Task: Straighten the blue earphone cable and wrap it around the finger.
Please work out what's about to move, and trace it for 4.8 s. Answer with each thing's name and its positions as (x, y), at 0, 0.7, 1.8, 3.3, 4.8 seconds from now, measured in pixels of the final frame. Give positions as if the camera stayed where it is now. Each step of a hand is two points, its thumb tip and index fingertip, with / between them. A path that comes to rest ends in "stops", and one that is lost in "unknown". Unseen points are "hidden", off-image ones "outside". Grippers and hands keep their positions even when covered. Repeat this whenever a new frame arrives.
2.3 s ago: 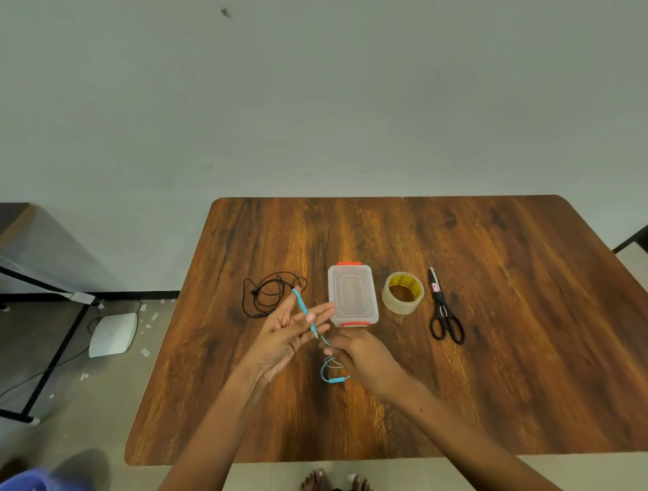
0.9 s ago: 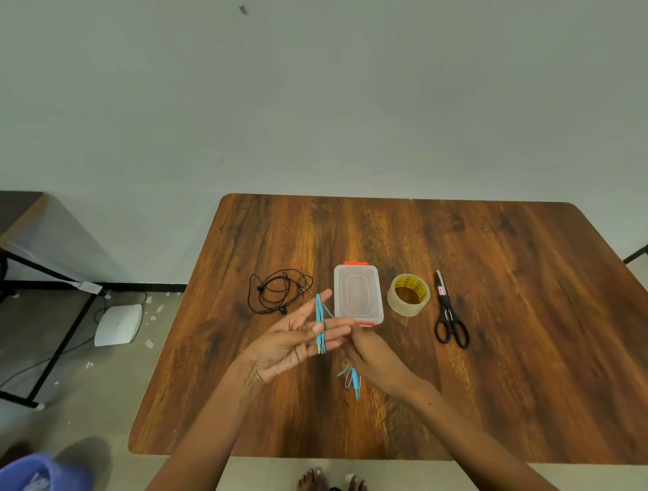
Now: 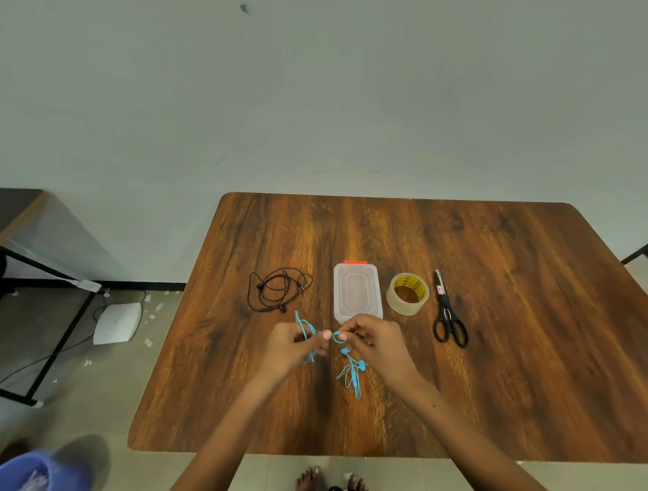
blue earphones: (337, 342) (349, 355) (331, 329) (324, 369) (331, 365)
left hand: (328, 333)/(319, 349) (342, 327)/(345, 325) (308, 335)/(315, 331) (303, 335)/(321, 356) (336, 324)/(330, 286)
right hand: (341, 335)/(339, 331) (344, 324)/(346, 322) (377, 307)/(367, 308) (330, 363)/(322, 332) (332, 342)/(329, 343)

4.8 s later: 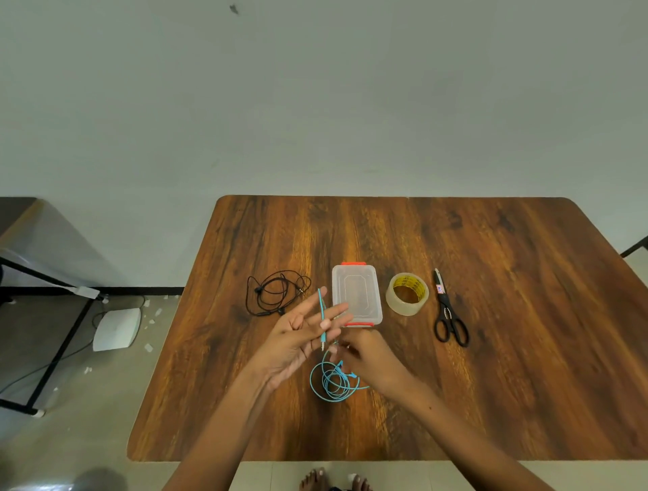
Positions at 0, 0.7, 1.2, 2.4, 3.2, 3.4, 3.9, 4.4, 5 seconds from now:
blue earphones: (330, 371) (332, 362) (335, 361) (328, 362) (330, 358) (326, 343) (327, 364) (326, 367) (315, 337)
left hand: (334, 329)/(327, 290) (336, 369)/(352, 325) (337, 380)/(366, 341) (329, 366)/(350, 327) (338, 356)/(342, 311) (330, 339)/(317, 301) (329, 386)/(338, 345) (331, 384)/(350, 339) (323, 347)/(304, 307)
right hand: (331, 347)/(328, 348) (340, 341)/(334, 337) (343, 321)/(342, 317) (330, 360)/(325, 353) (343, 355)/(329, 350) (332, 356)/(328, 362) (340, 349)/(336, 346) (342, 334)/(336, 333) (327, 361)/(321, 354)

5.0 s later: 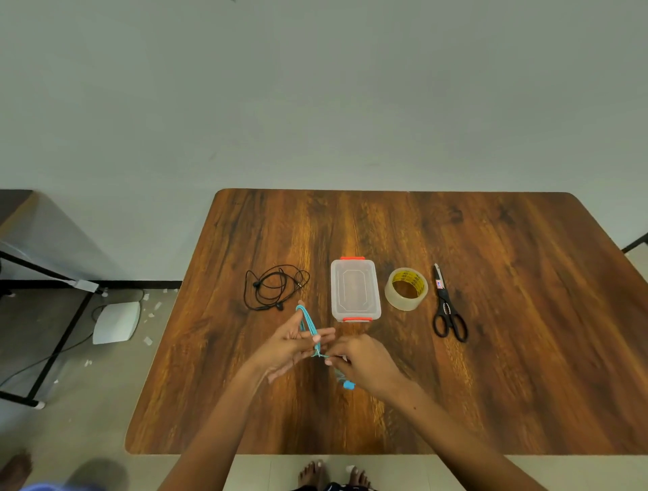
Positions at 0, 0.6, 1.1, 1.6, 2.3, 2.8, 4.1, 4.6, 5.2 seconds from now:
blue earphones: (313, 332) (329, 370) (328, 369) (328, 329) (334, 374) (337, 369) (332, 372) (326, 330) (317, 332)
left hand: (321, 342)/(302, 302) (326, 398)/(354, 358) (330, 383)/(359, 344) (333, 335)/(335, 294) (337, 390)/(358, 354) (340, 383)/(362, 345) (332, 392)/(356, 354) (338, 342)/(340, 308) (323, 335)/(320, 303)
right hand: (325, 356)/(319, 349) (335, 348)/(333, 344) (335, 336)/(331, 334) (331, 341)/(323, 324) (364, 319)/(361, 322) (345, 330)/(341, 330) (346, 324)/(334, 323) (331, 338)/(322, 335) (329, 334)/(313, 334)

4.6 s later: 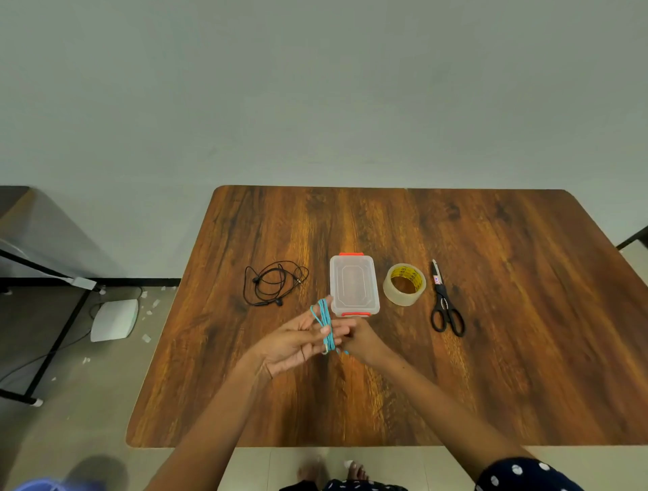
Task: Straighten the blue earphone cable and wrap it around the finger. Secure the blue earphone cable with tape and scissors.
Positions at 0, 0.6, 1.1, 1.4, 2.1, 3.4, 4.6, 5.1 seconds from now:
blue earphones: (326, 324) (317, 326) (314, 317) (316, 325) (309, 324) (306, 321) (302, 304) (348, 292)
left hand: (338, 335)/(339, 303) (322, 329)/(320, 298) (316, 329)/(325, 314) (318, 341)/(325, 331) (319, 334)/(331, 331) (316, 323)/(324, 319) (315, 311)/(318, 310) (352, 290)/(354, 292)
right hand: (330, 332)/(322, 330) (329, 328)/(312, 328) (327, 324)/(322, 320) (328, 325)/(329, 311) (309, 341)/(309, 331) (320, 332)/(316, 317) (316, 317)/(313, 309) (376, 293)/(372, 293)

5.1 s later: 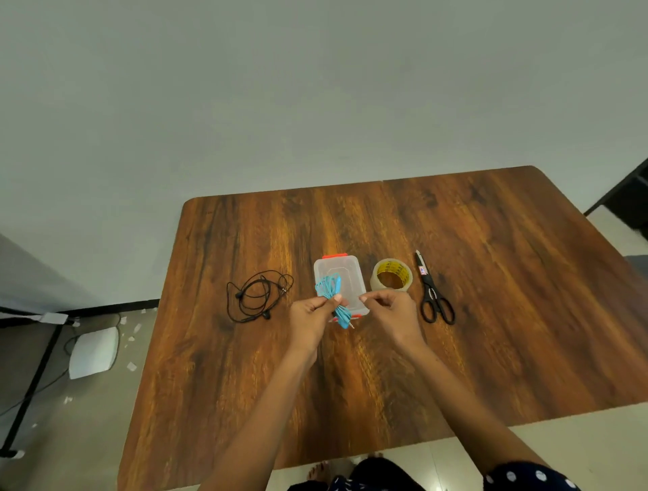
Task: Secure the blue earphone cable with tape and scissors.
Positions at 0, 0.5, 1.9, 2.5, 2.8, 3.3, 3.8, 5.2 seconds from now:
blue earphones: (335, 300) (371, 278) (371, 293) (378, 293) (378, 294) (386, 296) (386, 290) (409, 278)
roll of clear tape: (391, 276) (395, 273) (413, 295) (415, 299) stops
left hand: (339, 297)/(341, 298) (373, 272)/(369, 271) (373, 290)/(377, 294) (380, 291)/(385, 294) (381, 290)/(383, 293) (389, 294)/(392, 295) (391, 288)/(391, 290) (414, 274)/(409, 278)
right hand: (364, 296)/(360, 296) (393, 285)/(394, 278) (428, 292)/(415, 291) (429, 294)/(417, 295) (430, 293)/(418, 295) (414, 299)/(420, 305) (408, 297)/(415, 302) (434, 296)/(440, 290)

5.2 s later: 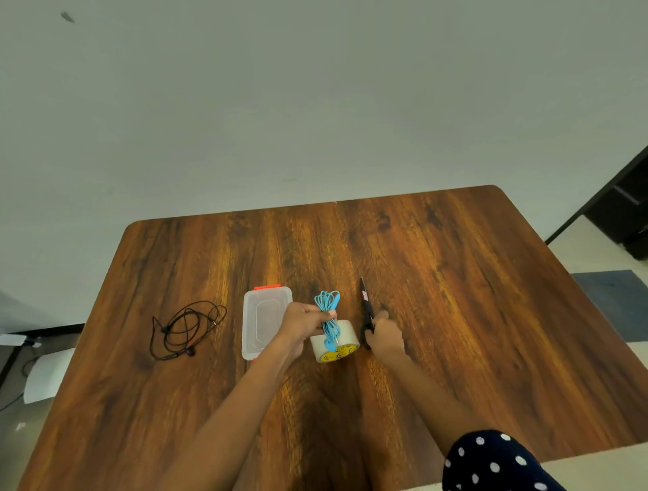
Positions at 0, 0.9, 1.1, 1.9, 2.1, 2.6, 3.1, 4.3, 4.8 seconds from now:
blue earphones: (329, 317) (318, 312) (309, 316) (290, 337) (290, 337) (292, 336) (287, 341) (286, 344) (279, 335)
roll of clear tape: (335, 341) (324, 338) (319, 343) stops
black scissors: (368, 310) (356, 370) (350, 384) (334, 394) (331, 386) (328, 380) (329, 387) (330, 384) (334, 361)
left hand: (333, 313)/(332, 316) (321, 309)/(320, 307) (311, 314)/(311, 311) (295, 330)/(293, 324) (292, 332)/(290, 324) (293, 329)/(292, 324) (287, 334)/(289, 329) (288, 337)/(290, 332) (279, 332)/(287, 326)
right hand: (369, 331)/(377, 324) (373, 377)/(351, 374) (376, 393)/(350, 386) (362, 393)/(338, 407) (354, 386)/(331, 394) (352, 383)/(328, 390) (356, 384)/(331, 400) (346, 394)/(328, 392) (358, 369)/(337, 375)

